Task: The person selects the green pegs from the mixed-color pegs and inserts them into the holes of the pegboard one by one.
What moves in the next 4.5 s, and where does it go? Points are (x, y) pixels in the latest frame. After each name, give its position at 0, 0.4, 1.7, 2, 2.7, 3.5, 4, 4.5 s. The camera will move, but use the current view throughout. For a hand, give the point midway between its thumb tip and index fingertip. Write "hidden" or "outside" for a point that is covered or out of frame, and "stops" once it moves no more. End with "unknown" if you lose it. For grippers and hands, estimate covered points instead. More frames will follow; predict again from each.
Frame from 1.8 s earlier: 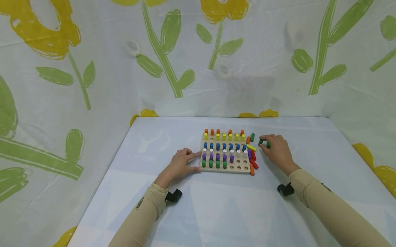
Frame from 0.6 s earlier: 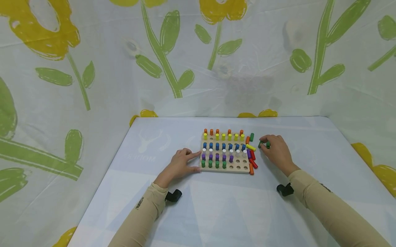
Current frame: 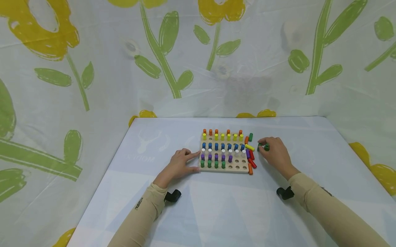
green wooden peg: (259, 148) (258, 150) (251, 154) (249, 156) (245, 160) (236, 164) (231, 165) (230, 165)
right hand: (259, 146) (258, 148) (251, 154) (249, 156) (245, 160) (234, 163) (230, 165) (231, 165)

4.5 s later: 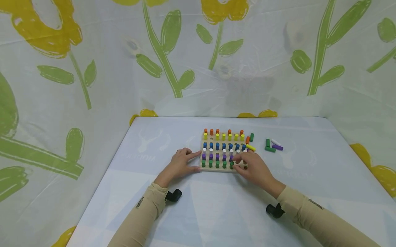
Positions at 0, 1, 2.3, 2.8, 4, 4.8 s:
right hand: (232, 165) (251, 157) (265, 150) stops

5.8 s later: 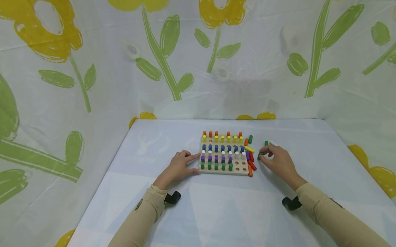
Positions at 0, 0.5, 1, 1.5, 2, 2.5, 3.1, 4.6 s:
green wooden peg: (260, 156) (257, 158) (254, 161) (250, 160) (246, 163) (242, 166) (238, 167) (238, 167)
right hand: (260, 156) (257, 157) (254, 159) (250, 161) (246, 165) (242, 166) (239, 167) (258, 158)

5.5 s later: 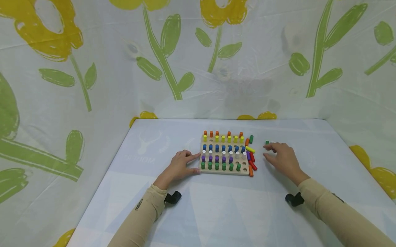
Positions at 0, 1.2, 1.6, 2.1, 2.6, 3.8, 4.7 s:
green wooden peg: (267, 143) (267, 145) (267, 146) (266, 150) (264, 154) stops

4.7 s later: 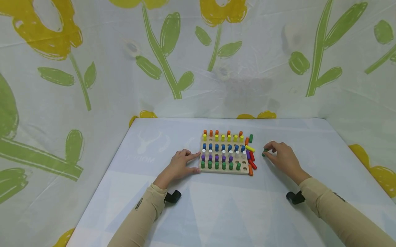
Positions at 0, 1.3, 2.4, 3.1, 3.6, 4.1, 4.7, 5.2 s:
green wooden peg: (264, 153) (261, 155) (256, 159) (252, 159) (247, 164) stops
right hand: (265, 152) (262, 153) (255, 158) (249, 161) (246, 164) (245, 166) (248, 164) (252, 158)

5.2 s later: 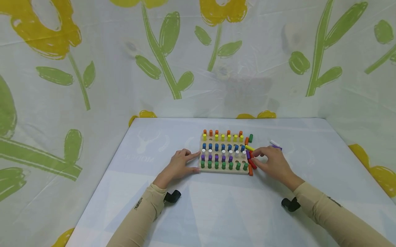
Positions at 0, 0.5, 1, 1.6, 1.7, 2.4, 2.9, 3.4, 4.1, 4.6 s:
right hand: (252, 159) (254, 155) (255, 151) (254, 146) (254, 146) (253, 142) (251, 140) (249, 139) stops

